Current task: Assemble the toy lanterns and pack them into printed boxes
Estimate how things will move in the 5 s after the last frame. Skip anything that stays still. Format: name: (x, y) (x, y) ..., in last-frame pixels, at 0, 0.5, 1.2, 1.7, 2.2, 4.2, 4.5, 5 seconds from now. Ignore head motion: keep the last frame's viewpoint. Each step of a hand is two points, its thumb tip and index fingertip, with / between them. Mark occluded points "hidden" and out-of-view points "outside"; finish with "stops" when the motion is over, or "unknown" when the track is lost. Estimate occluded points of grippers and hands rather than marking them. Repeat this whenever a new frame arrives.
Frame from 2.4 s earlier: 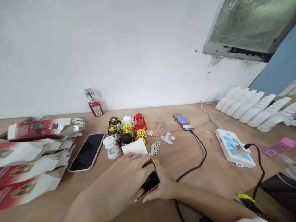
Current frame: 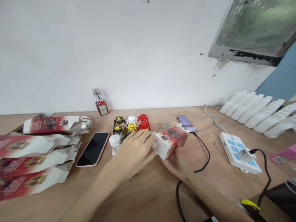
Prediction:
red printed box: (171, 141) (173, 140) (174, 140) (175, 139) hidden (21, 209) stops
left hand: (154, 150)/(154, 145) (162, 158)/(161, 149) (169, 165)/(167, 157) (166, 157)/(160, 159) (156, 148)/(161, 145) unknown

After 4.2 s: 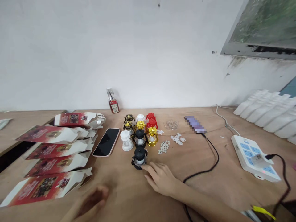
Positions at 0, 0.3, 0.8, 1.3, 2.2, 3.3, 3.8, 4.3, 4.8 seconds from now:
black toy lantern: (140, 158) (139, 161) (138, 160) (140, 165) hidden (141, 164) (159, 171) (160, 163) (160, 162)
thin wire lantern handle: hidden hidden (159, 156) (155, 162) (150, 166) hidden hidden hidden hidden
right hand: (147, 175)/(142, 169) (147, 175)/(146, 171) (166, 155)/(166, 158) (154, 158)/(157, 162) (156, 162)/(157, 168) (167, 128)/(168, 124) (153, 170)/(152, 161) (147, 172)/(150, 159) (149, 170)/(152, 161)

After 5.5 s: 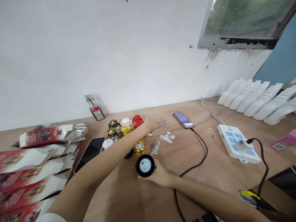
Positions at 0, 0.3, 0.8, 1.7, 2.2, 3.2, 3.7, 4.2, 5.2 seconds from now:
black toy lantern: (145, 166) (146, 165) (147, 164) (150, 164) (154, 161) (156, 167) (155, 174) (154, 175) (146, 184)
left hand: (151, 128)/(153, 129) (151, 128)/(153, 128) (151, 153)/(150, 157) (145, 158)/(142, 165) unknown
right hand: (137, 179)/(136, 163) (137, 178)/(137, 164) (138, 177)/(140, 167) (139, 177)/(141, 167) (139, 176)/(141, 166) (139, 183)/(143, 171) (140, 184)/(141, 174) (141, 184)/(143, 173) (138, 188)/(138, 175)

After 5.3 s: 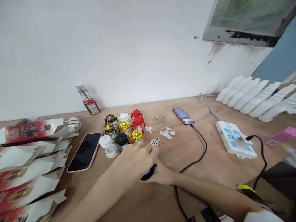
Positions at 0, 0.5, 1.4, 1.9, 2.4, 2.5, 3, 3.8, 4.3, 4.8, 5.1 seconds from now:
black toy lantern: (149, 173) (148, 165) (154, 161) (154, 161) (154, 161) (153, 161) (153, 154) (166, 132) (165, 135) (164, 131) (163, 128)
left hand: (143, 160)/(148, 161) (144, 157)/(142, 159) (146, 160)/(146, 161) (147, 157)/(146, 161) (144, 157)/(145, 161) (144, 156)/(145, 160) (148, 138)/(145, 141) (160, 151)/(159, 153) (157, 148)/(157, 149) (163, 152)/(164, 142) (165, 151)/(165, 139)
right hand: (139, 185)/(139, 170) (140, 183)/(140, 166) (139, 182)/(141, 169) (140, 181)/(141, 169) (139, 181)/(139, 167) (139, 181)/(140, 168) (142, 173)/(145, 162) (171, 133)/(168, 129) (172, 133)/(165, 127) unknown

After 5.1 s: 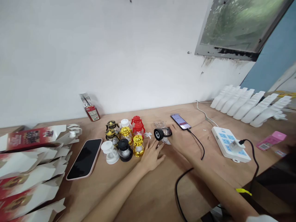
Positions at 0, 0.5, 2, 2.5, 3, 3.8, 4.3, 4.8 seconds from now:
black toy lantern: (163, 133) (149, 139) (145, 140) (145, 140) (144, 140) (148, 142) (149, 143) (157, 137)
left hand: (164, 156)/(165, 144) (163, 155)/(162, 150) (164, 152)/(163, 146) (161, 155)/(163, 146) unknown
right hand: (171, 133)/(166, 129) (149, 131)/(147, 132) (134, 154)/(127, 152) (126, 166)/(119, 160) (148, 141)/(138, 136) (150, 147)/(152, 143) (154, 146)/(150, 140) (161, 152)/(156, 141)

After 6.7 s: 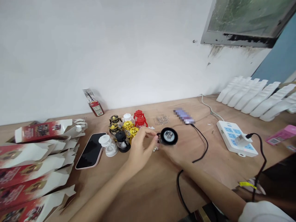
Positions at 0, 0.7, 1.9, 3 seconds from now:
black toy lantern: (168, 137) (163, 138) (158, 145) (155, 153)
left hand: (157, 138)/(158, 138) (151, 151)/(152, 153) (149, 152)/(149, 151) (151, 149)/(154, 150)
right hand: (157, 142)/(158, 135) (153, 145)/(157, 139) (164, 141)/(158, 137) (150, 158)/(152, 152)

